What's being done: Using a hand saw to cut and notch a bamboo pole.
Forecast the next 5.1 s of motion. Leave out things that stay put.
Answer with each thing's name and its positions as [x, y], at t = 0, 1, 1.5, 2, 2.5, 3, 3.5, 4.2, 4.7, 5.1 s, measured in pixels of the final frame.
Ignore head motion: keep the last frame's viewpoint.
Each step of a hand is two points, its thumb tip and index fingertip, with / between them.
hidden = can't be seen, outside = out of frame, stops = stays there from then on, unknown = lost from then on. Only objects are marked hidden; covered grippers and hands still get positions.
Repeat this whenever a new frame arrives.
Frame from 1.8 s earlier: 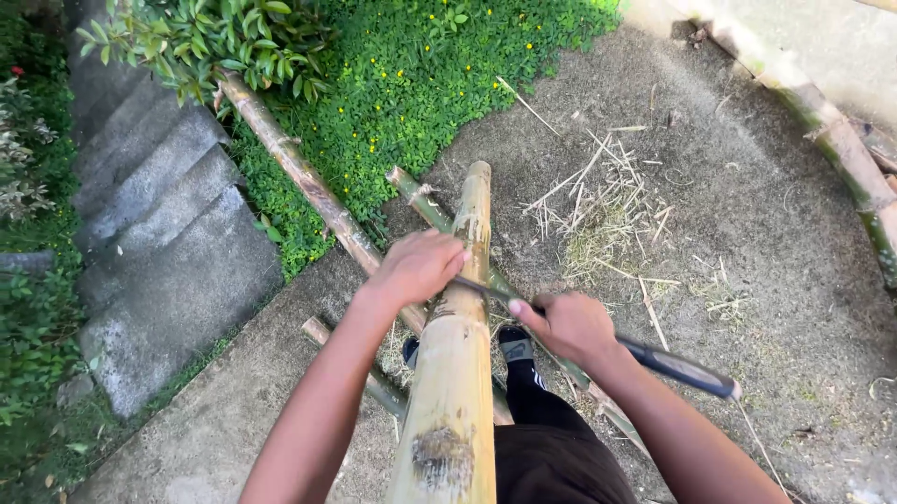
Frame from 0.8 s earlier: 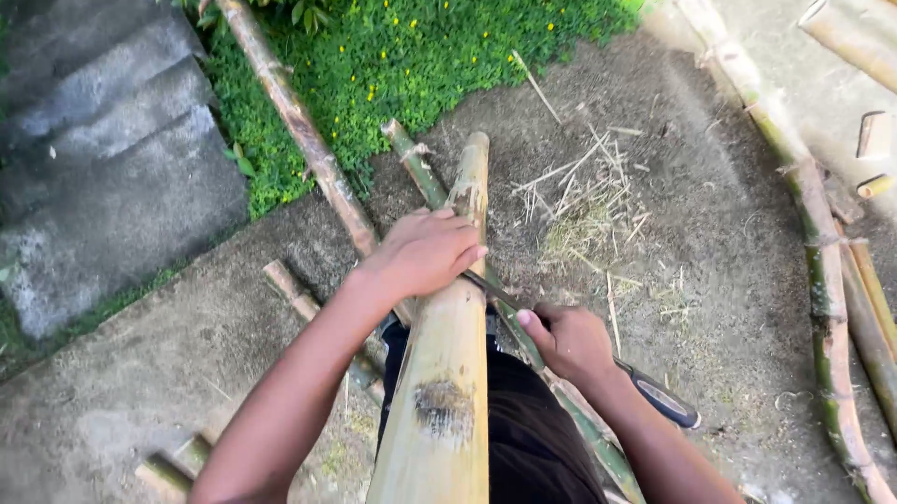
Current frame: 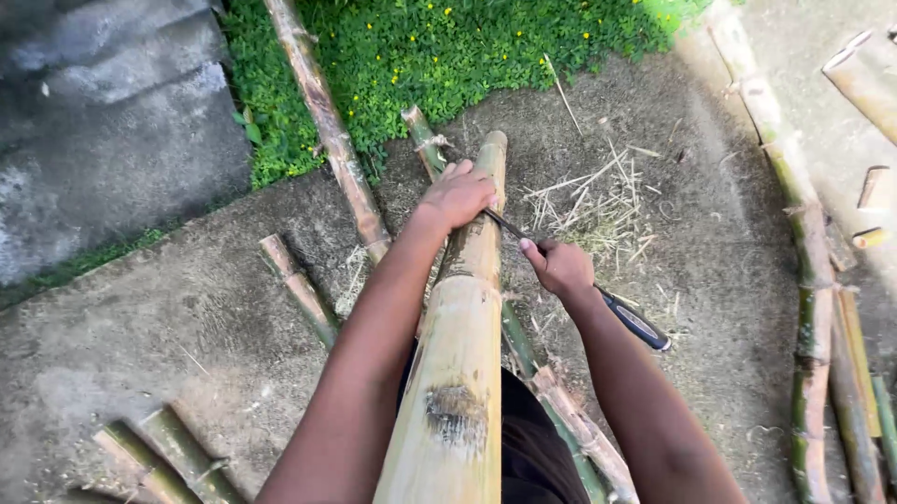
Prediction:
thick pale shaved bamboo pole: [464, 301] [443, 354] [423, 405] [384, 437] [309, 476] [336, 436] [360, 398] [365, 398] [367, 415] [383, 402]
machete with long black handle: [563, 269] [507, 260] [464, 307] [428, 347] [461, 349] [440, 423] [445, 347] [444, 354] [457, 382] [442, 340]
left hand: [495, 200]/[488, 198] outside outside outside outside [339, 367]/[326, 370] [359, 299]/[351, 305] [354, 306]/[349, 312] [344, 339]/[337, 347] [357, 310]/[352, 309]
right hand: [523, 243]/[541, 258] [475, 257]/[464, 265] [427, 283]/[428, 294] [382, 328]/[397, 337] [411, 351]/[450, 354] [428, 404]/[447, 400] [421, 336]/[439, 342] [418, 348]/[441, 350] [420, 377]/[454, 375] [417, 339]/[442, 337]

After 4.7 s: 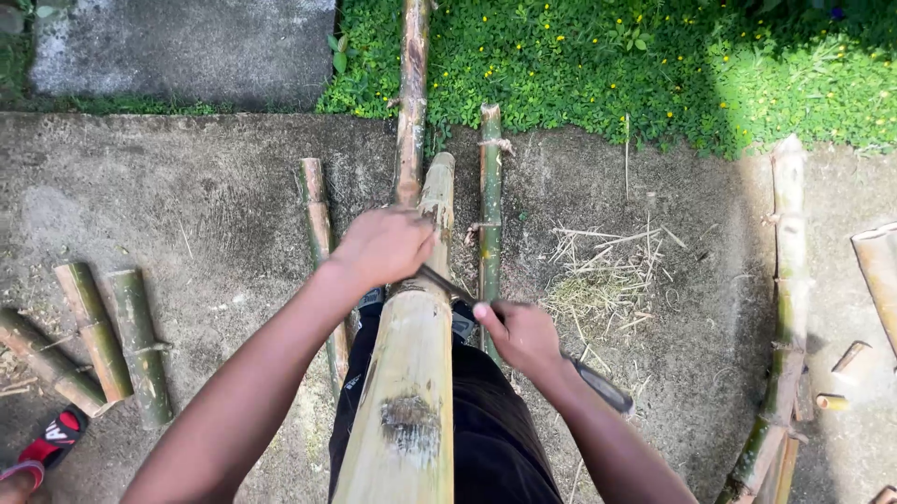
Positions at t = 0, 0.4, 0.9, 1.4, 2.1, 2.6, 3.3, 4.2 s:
thick pale shaved bamboo pole: [418, 314] [414, 317] [411, 330] [398, 335] [363, 386] [332, 372] [365, 372] [390, 358]
machete with long black handle: [507, 322] [491, 287] [498, 299] [475, 303] [425, 291] [382, 280] [464, 260] [448, 291]
left hand: [431, 236]/[415, 242] [434, 223]/[424, 221] [396, 258]/[399, 241] [386, 469]/[353, 443] outside outside [389, 469]/[374, 434] [350, 283]/[347, 294]
right hand: [475, 304]/[492, 320] [469, 276]/[481, 288] [486, 298]/[497, 317] [446, 258]/[446, 287] [389, 279]/[387, 281] [340, 269]/[350, 281] [448, 265]/[473, 268] [434, 291]/[447, 285]

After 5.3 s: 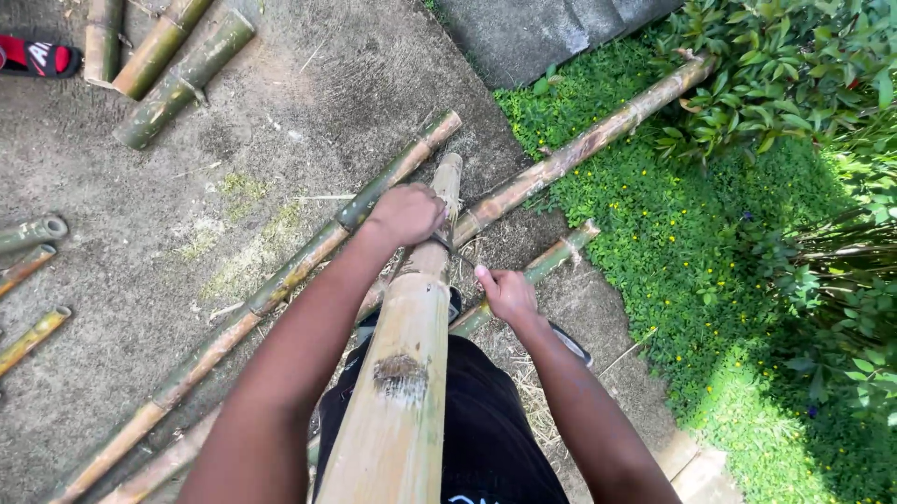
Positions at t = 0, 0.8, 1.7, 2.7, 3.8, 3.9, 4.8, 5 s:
thick pale shaved bamboo pole: [416, 300] [416, 304] [421, 303] [432, 296] [435, 289] [429, 292] [426, 296] [420, 298]
machete with long black handle: [498, 286] [491, 287] [497, 280] [524, 305] [514, 311] [508, 290] [505, 293] [496, 270]
left hand: [445, 214]/[430, 217] [446, 217]/[434, 222] [445, 214]/[432, 214] [451, 229]/[437, 229] [466, 229]/[450, 228] [463, 216]/[450, 215] [458, 236]/[447, 232] [454, 215]/[447, 213]
right hand: [477, 268]/[489, 288] [475, 273]/[483, 291] [476, 262]/[483, 274] [495, 285]/[505, 301] [492, 291]/[500, 317] [489, 271]/[497, 299] [488, 280]/[495, 300] [481, 254]/[487, 273]

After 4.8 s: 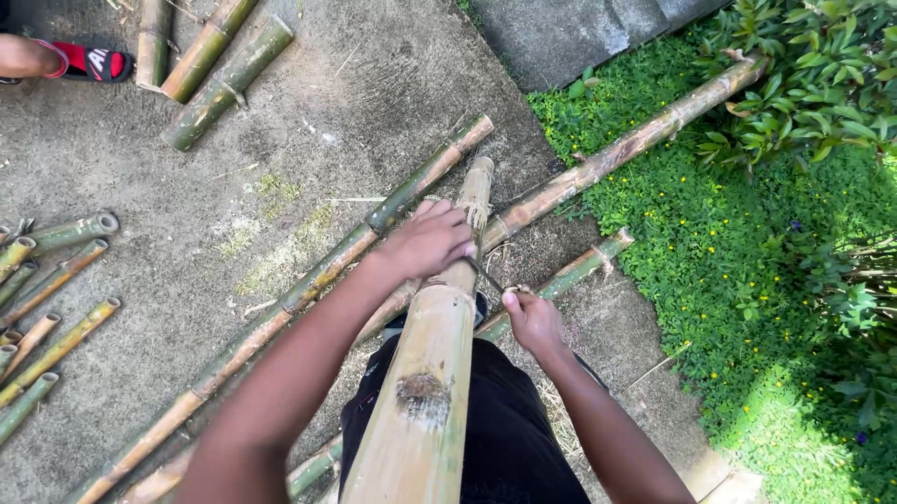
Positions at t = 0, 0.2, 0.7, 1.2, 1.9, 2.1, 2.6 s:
thick pale shaved bamboo pole: [440, 311] [435, 308] [471, 300] [464, 292] [460, 271] [484, 265] [495, 256]
machete with long black handle: [521, 308] [514, 281] [529, 323] [492, 350] [484, 315] [492, 312] [486, 318]
left hand: [473, 251]/[463, 246] [471, 226]/[465, 222] [415, 355]/[460, 273] [341, 427]/[389, 395] [363, 405]/[378, 378] [413, 352]/[430, 346] [482, 344]/[482, 353]
right hand: [505, 293]/[512, 311] [499, 265]/[505, 282] [519, 299]/[516, 330] [491, 339]/[488, 357] [484, 310]/[482, 330] [488, 300]/[485, 323] [488, 311]/[482, 332]

